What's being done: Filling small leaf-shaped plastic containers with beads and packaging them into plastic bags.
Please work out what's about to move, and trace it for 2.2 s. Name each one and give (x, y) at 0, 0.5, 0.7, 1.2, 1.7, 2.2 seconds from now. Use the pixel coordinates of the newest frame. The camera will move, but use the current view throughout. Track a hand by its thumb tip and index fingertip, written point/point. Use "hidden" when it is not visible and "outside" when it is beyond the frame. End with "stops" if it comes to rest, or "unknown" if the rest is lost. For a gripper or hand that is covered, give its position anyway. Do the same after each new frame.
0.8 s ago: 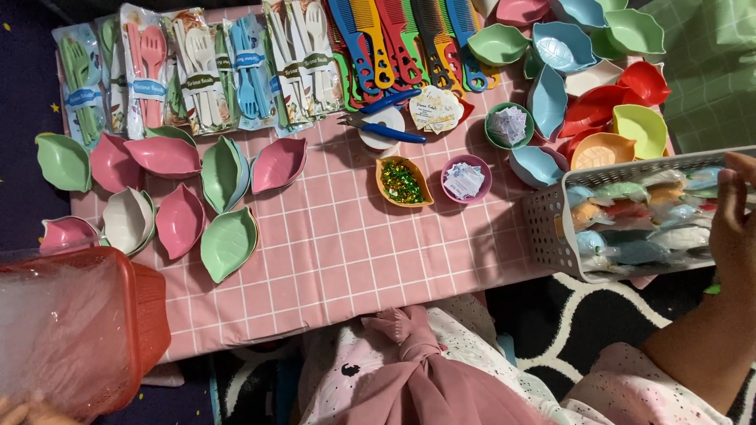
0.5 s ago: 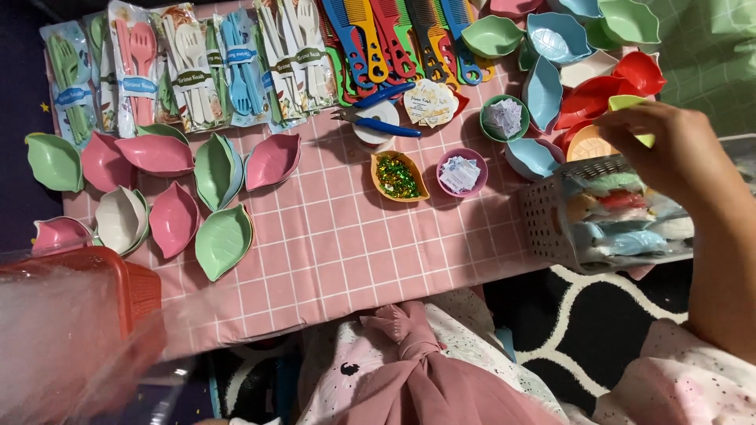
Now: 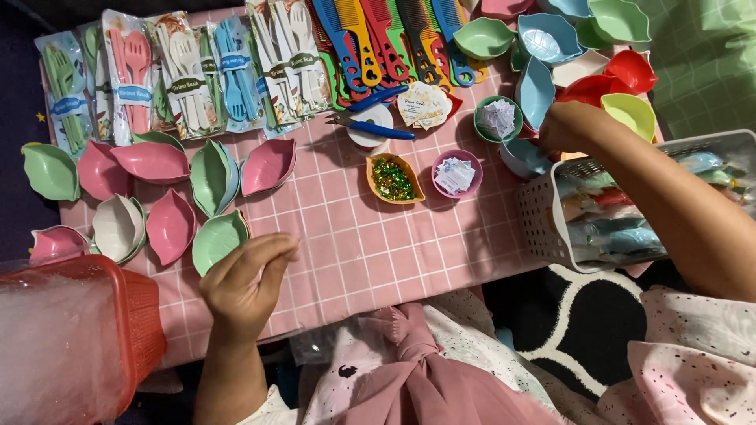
blue leaf-shaped container: (524, 158) (522, 159) (516, 160) (511, 103) (390, 130) (379, 195)
small clear plastic bag: (310, 301) (349, 248) (359, 246) (392, 226) (392, 217) (381, 224)
left hand: (296, 246)/(297, 245) (338, 207)/(342, 211) (343, 207)/(347, 210) (355, 198)/(360, 197) (365, 186)/(369, 191) (349, 190)/(357, 187)
right hand: (537, 152)/(538, 149) (540, 169)/(541, 161) (538, 171)/(539, 163) (544, 68)/(536, 67) (403, 95)/(387, 86) (384, 155)/(377, 155)

